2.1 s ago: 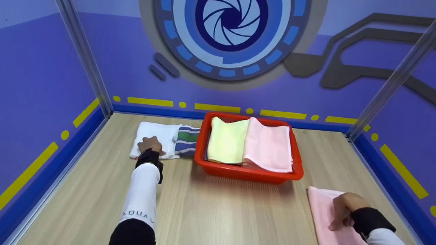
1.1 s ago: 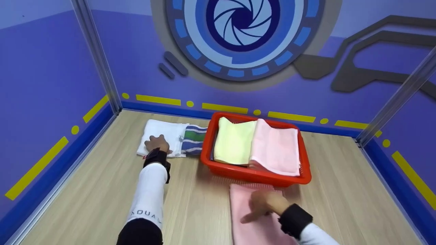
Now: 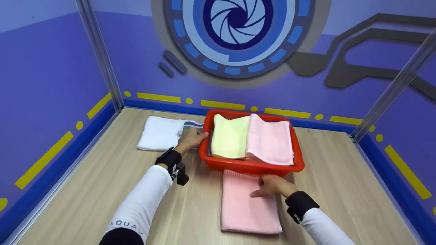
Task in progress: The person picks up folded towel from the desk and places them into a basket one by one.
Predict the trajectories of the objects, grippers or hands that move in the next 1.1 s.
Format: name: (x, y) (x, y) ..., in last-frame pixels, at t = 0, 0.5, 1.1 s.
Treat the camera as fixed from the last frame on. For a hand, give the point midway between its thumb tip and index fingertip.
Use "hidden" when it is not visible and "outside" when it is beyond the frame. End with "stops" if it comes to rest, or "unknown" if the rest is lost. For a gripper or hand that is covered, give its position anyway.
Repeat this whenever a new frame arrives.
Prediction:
folded pink towel: (249, 201) (250, 203) (238, 200)
left hand: (207, 140) (198, 188) (223, 198)
right hand: (256, 190) (269, 205) (255, 208)

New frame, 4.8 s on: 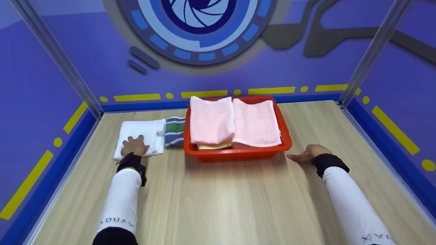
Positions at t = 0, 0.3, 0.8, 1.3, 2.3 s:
folded white towel: (141, 138) (138, 157) (148, 190) (187, 200) (243, 196)
left hand: (149, 146) (143, 167) (152, 199) (191, 208) (245, 205)

